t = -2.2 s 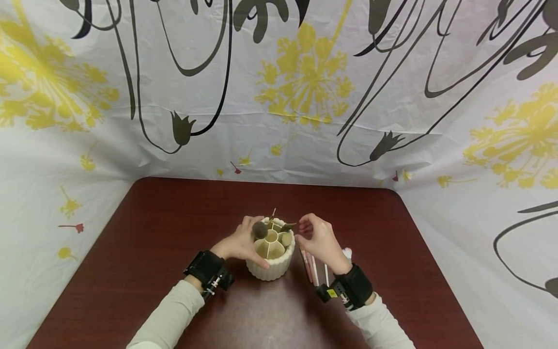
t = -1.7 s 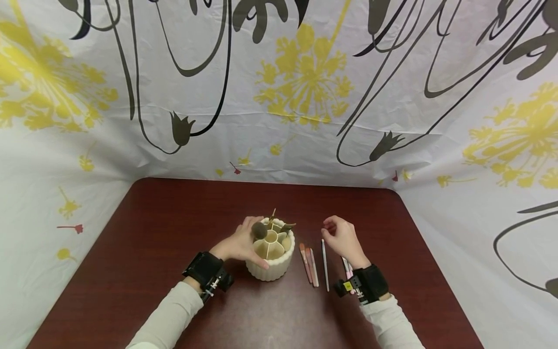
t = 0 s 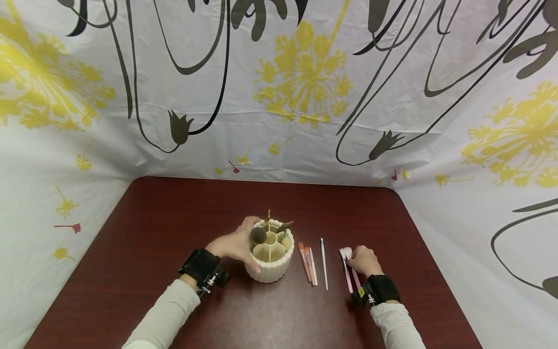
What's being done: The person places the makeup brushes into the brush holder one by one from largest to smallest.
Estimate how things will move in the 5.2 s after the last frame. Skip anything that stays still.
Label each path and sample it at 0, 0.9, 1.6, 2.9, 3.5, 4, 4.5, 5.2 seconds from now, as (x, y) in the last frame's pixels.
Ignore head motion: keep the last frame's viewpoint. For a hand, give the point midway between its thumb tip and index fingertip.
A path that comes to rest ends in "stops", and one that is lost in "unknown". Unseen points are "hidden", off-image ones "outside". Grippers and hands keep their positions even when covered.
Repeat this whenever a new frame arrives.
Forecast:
large pink makeup brush: (353, 268) (348, 258) (333, 240) (306, 224) (297, 225) (293, 230) (287, 234) (281, 237)
right hand: (357, 264) (349, 254) (338, 236) (313, 224) (303, 227) (299, 232) (297, 235) (333, 236)

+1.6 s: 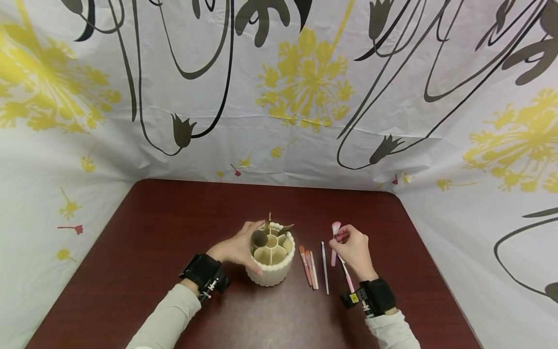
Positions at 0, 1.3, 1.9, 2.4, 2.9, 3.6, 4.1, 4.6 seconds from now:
large pink makeup brush: (335, 242) (308, 227) (299, 227) (295, 232) (288, 237) (282, 240) stops
right hand: (339, 239) (314, 227) (305, 230) (300, 235) (298, 238) (334, 240) (350, 251) (349, 266)

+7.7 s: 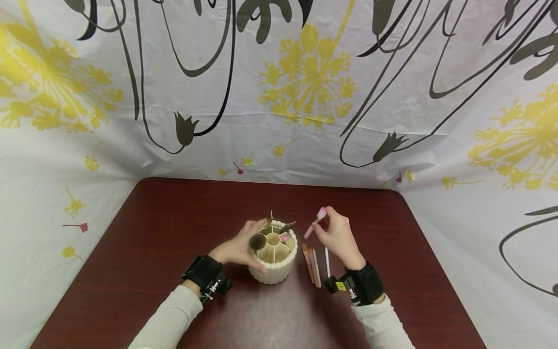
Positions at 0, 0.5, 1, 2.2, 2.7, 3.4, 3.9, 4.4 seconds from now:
pink brush with white-tipped bristles: (315, 223) (306, 222) (301, 224) (294, 232) (283, 231) stops
right hand: (320, 224) (313, 222) (307, 223) (299, 233) (312, 231) (330, 244) (315, 257) (311, 264)

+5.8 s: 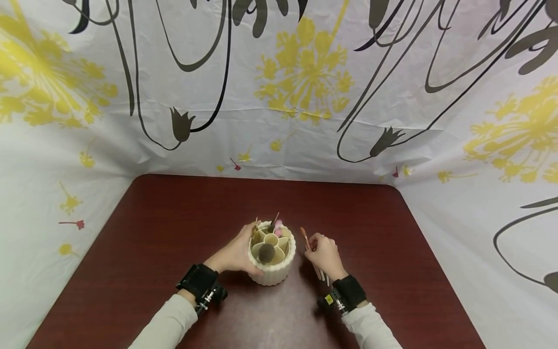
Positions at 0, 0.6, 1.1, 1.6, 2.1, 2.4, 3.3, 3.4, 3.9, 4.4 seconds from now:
flat orange-bristled makeup brush: (308, 243) (311, 235) (310, 230) (303, 228) (298, 231) (295, 232) (284, 243) stops
slim coral-tipped makeup brush: (319, 273) (319, 273) (319, 273) (319, 273) (319, 273) (319, 273) (319, 273) (319, 273) (319, 273) (310, 260)
right hand: (311, 248) (315, 238) (313, 233) (305, 232) (300, 235) (298, 237) (299, 235) (302, 234) (311, 244) (313, 258)

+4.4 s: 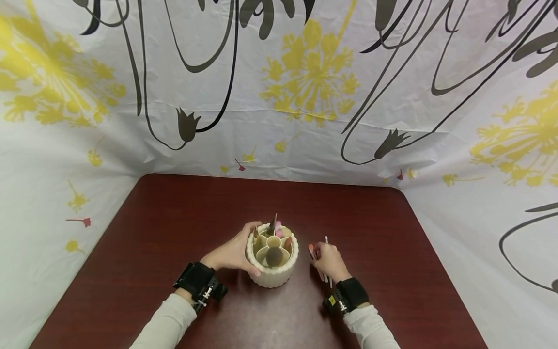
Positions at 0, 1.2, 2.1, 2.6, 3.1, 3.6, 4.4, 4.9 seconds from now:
slim coral-tipped makeup brush: (316, 261) (314, 246) (312, 234) (311, 233) (309, 231) (303, 232) (298, 237) (295, 238)
right hand: (316, 259) (318, 248) (316, 240) (314, 238) (312, 233) (307, 233) (301, 238) (297, 241)

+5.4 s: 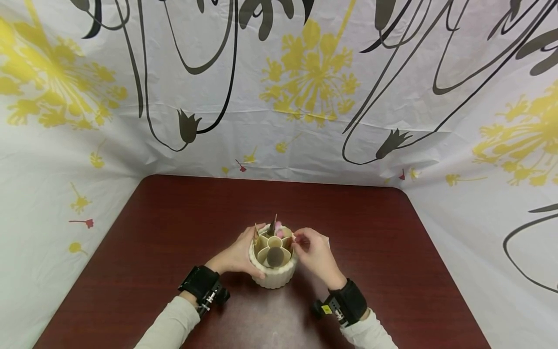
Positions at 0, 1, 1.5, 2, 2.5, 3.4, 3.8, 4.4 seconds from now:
small pale pink makeup brush: (325, 270) (325, 270) (325, 270) (325, 270) (320, 258) (321, 254) (317, 240) (313, 232)
right hand: (297, 241) (328, 246) (332, 250) (326, 259) (326, 264) (326, 258) (325, 247) (321, 240)

